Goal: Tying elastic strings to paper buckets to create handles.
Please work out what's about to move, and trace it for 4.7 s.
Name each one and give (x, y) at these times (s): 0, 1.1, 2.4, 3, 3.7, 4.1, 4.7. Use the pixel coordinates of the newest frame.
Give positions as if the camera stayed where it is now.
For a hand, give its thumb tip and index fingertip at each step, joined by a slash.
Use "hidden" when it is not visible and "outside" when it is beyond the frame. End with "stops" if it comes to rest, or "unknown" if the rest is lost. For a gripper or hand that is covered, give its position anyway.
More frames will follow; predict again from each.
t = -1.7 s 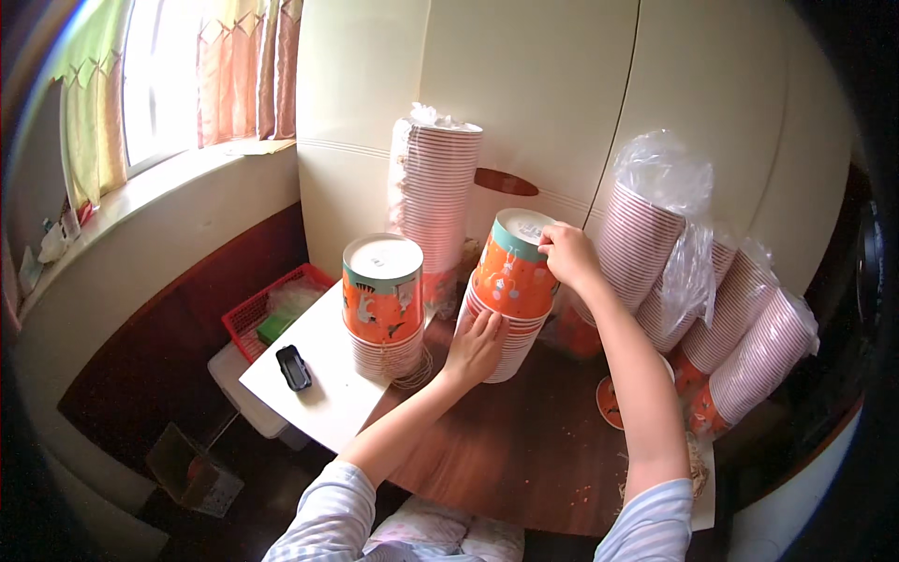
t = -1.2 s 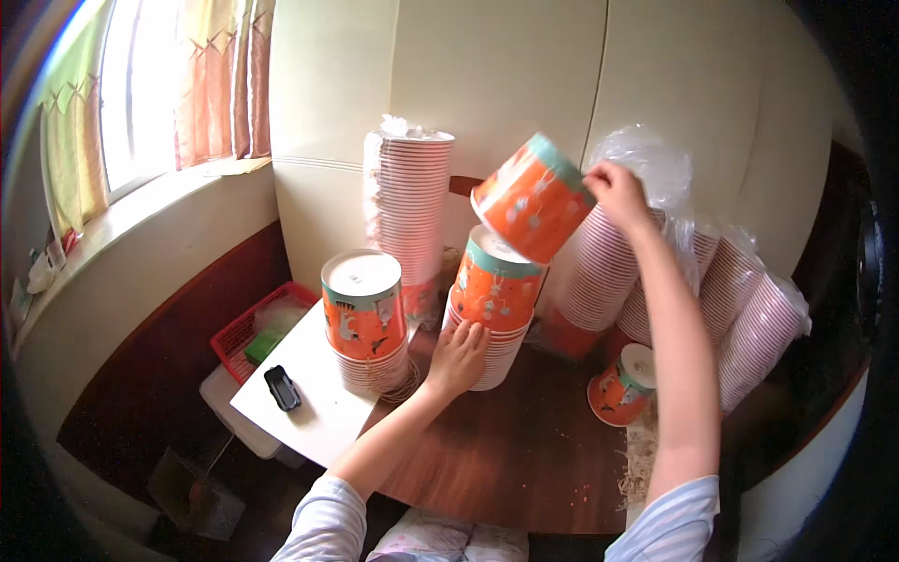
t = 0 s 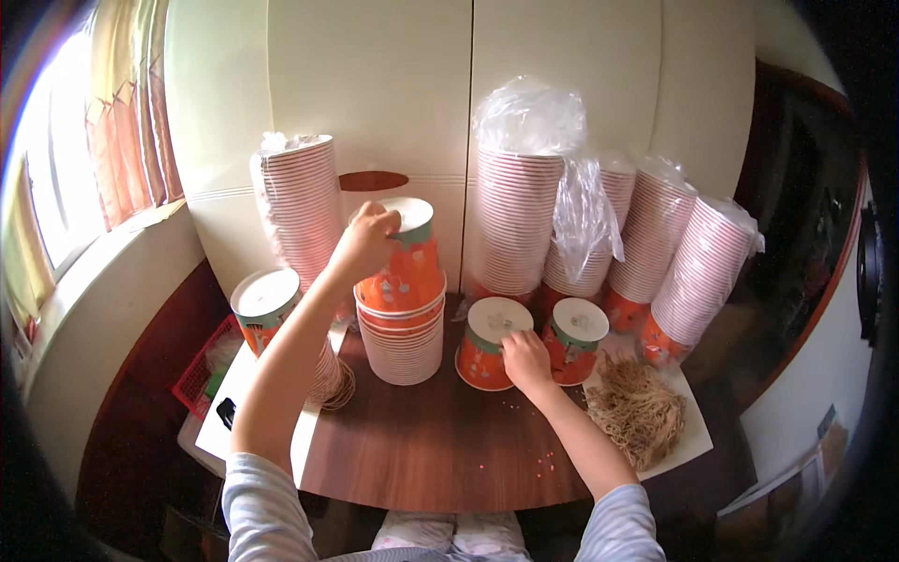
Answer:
orange paper bucket with teal band: (402, 257) (527, 281) (545, 299) stops
orange trick-or-treat paper bucket: (403, 318) (535, 345) (585, 413) (487, 436) (478, 426) (492, 427) (487, 428)
left hand: (395, 244)/(391, 231) (507, 262)/(495, 251) (540, 297)/(540, 279) (442, 440)/(436, 428) (465, 486)/(463, 467) (468, 483)/(459, 469) (460, 479)/(456, 470)
right hand: (503, 349)/(506, 341) (568, 323)/(563, 314) (603, 467)/(606, 457) (516, 476)/(521, 462) (473, 491)/(481, 475) (467, 502)/(473, 481) (467, 499)/(474, 483)

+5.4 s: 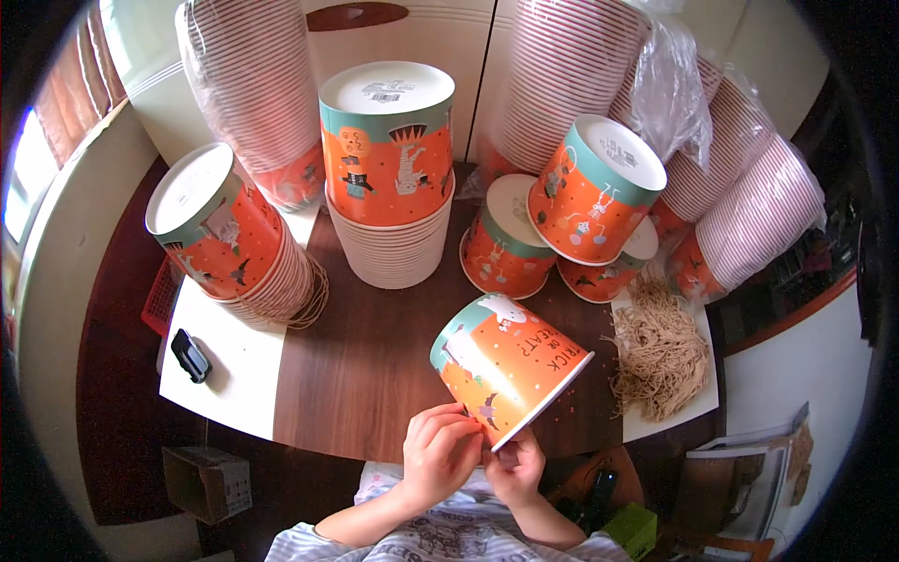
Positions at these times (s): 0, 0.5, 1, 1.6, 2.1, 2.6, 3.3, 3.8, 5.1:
orange trick-or-treat paper bucket: (508, 368) (506, 366) (508, 367) (514, 365) (501, 371) (497, 377) (510, 391) stops
tan elastic string: hidden hidden hidden hidden hidden hidden (608, 331) (585, 334) (476, 357)
left hand: (476, 436)/(474, 425) (482, 441)/(484, 430) (485, 441)/(482, 431) (474, 435)/(474, 425) (430, 426)/(415, 400) (417, 393)/(409, 372) (431, 356)/(432, 336) (430, 372)/(431, 352) (462, 382)/(464, 373)
right hand: (480, 455)/(497, 429) (489, 453)/(503, 439) (486, 455)/(497, 438) (482, 454)/(494, 437) (464, 454)/(456, 430) (614, 354)/(616, 345) (609, 334)/(612, 330) (584, 337)/(591, 332) (474, 399)/(471, 368)

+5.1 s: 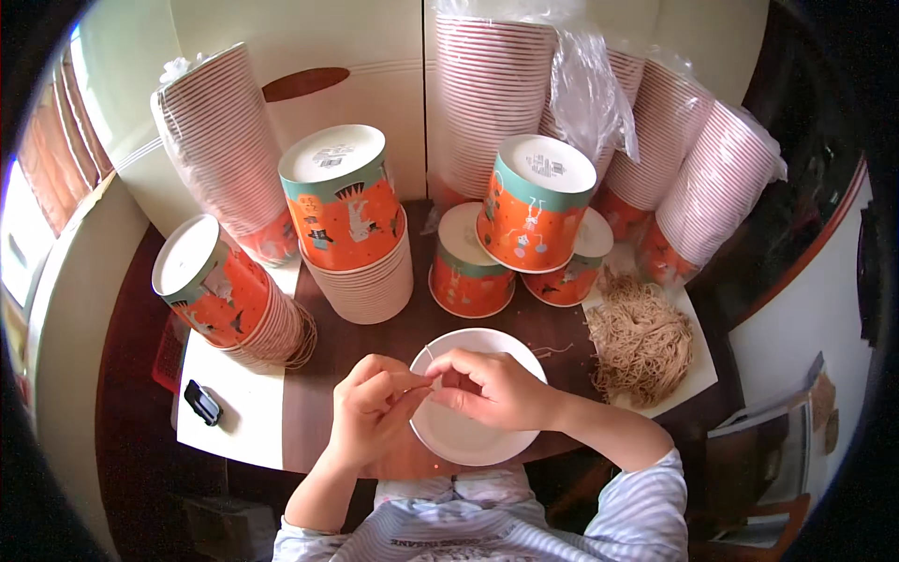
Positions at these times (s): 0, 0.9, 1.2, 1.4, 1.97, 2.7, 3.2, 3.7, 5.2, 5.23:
tan elastic string: (433, 368) (469, 347) (469, 348) (468, 347) (404, 412) (418, 397) (409, 415) (408, 398) stops
left hand: (425, 392)/(424, 383) (405, 416)/(404, 399) (404, 419)/(404, 402) (405, 421)/(404, 408) (324, 411)/(334, 418) (412, 411)/(413, 406) (395, 405)/(391, 404) (405, 409)/(399, 402) stops
right hand: (436, 404)/(430, 378) (428, 407)/(428, 405) (425, 409)/(424, 408) (423, 410)/(421, 406) (426, 413)/(422, 402) (435, 401)/(430, 396) (424, 444)/(424, 440) (416, 416)/(416, 407) (418, 408)/(416, 399) (418, 408)/(416, 400)

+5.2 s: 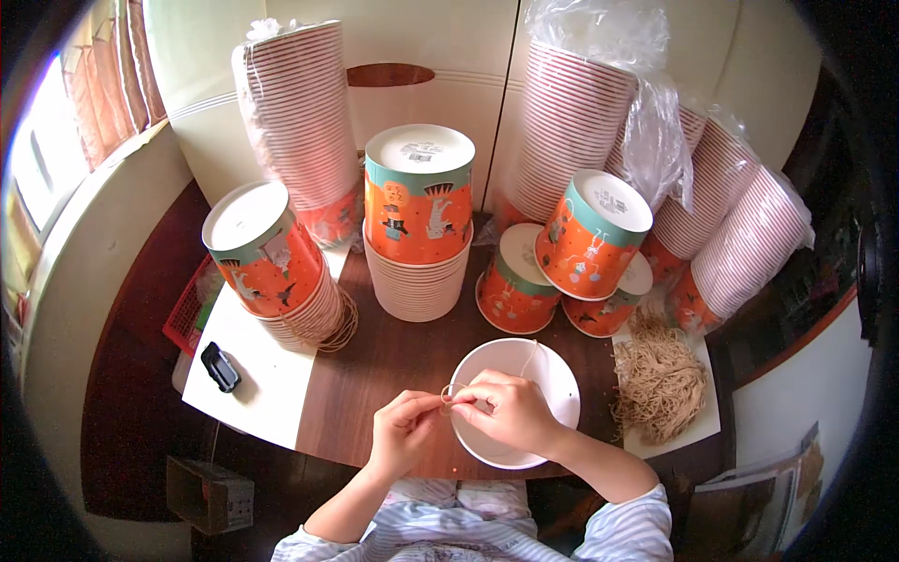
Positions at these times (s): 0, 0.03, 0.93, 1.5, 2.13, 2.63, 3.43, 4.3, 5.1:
tan elastic string: (447, 395) (446, 395) (447, 406) (447, 405) (445, 405) (437, 407) (445, 410) (442, 417) (427, 452)
left hand: (439, 411)/(443, 399) (439, 412)/(443, 399) (434, 410)/(429, 393) (434, 411)/(433, 391) (437, 407)/(434, 403) (413, 395)/(411, 396) (437, 411)/(438, 406) (434, 405)/(434, 402) (408, 464)/(416, 460)
right hand: (459, 407)/(459, 399) (459, 408)/(458, 400) (458, 411)/(458, 391) (456, 411)/(457, 406) (457, 409)/(459, 403) (459, 414)/(461, 409) (456, 413)/(459, 407) (456, 425)/(459, 420) (422, 506)/(428, 491)

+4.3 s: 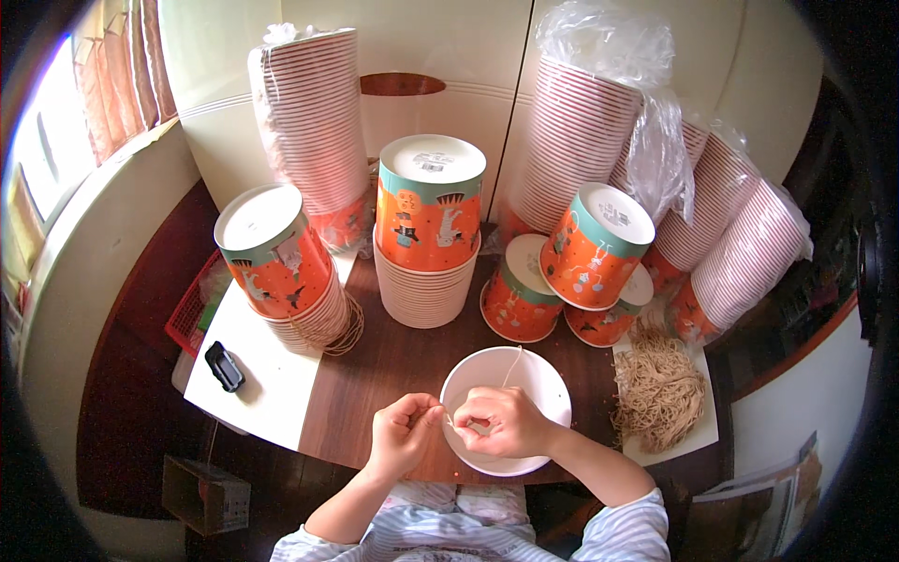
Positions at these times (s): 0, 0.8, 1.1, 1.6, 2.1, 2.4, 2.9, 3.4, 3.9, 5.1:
orange trick-or-treat paper bucket: (506, 410) (502, 408) (497, 416) (496, 417) (494, 406) (498, 400) (496, 390) stops
tan elastic string: (449, 420) (434, 454) (432, 457) (431, 448) (438, 470) (446, 466) (471, 474) (469, 455) (469, 455) (455, 487)
left hand: (439, 409)/(439, 406) (411, 467)/(419, 464) (431, 491)/(436, 487) (428, 472)/(435, 472) (442, 449)/(445, 449) (453, 448)/(453, 454) (406, 425)/(416, 404) (451, 509)/(442, 497) (442, 496)/(452, 512) (473, 522)/(491, 527)
right hand: (462, 429)/(464, 424) (424, 509)/(430, 495) (423, 509)/(423, 503) (429, 522)/(423, 520) (446, 529)/(435, 522) (454, 521)/(446, 517) (488, 526)/(491, 526) (506, 538)/(504, 546) (500, 544)/(499, 544) (539, 477)/(528, 490)

